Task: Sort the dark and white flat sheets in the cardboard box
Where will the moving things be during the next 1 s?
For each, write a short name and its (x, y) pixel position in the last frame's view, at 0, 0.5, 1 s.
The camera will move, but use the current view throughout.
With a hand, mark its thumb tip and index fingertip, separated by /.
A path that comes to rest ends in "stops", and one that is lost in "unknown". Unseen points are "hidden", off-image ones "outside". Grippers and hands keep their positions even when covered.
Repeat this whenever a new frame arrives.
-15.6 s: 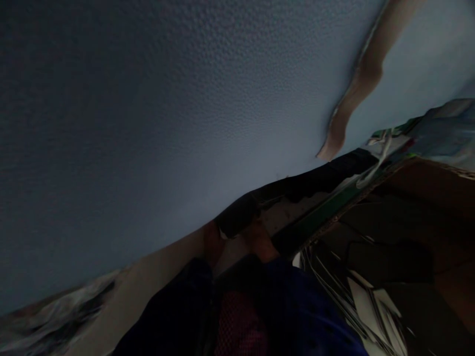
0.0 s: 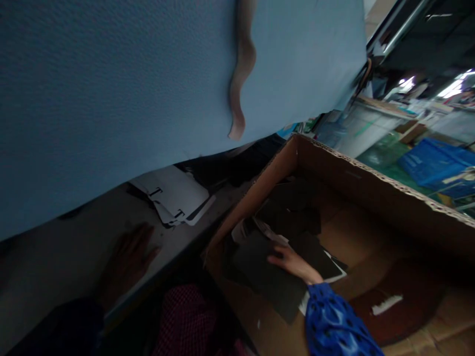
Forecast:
bunch of dark rectangular sheets: (272, 273) (279, 269) (264, 246)
right hand: (268, 259)/(267, 249) (280, 258)/(278, 255) (258, 255)/(263, 244)

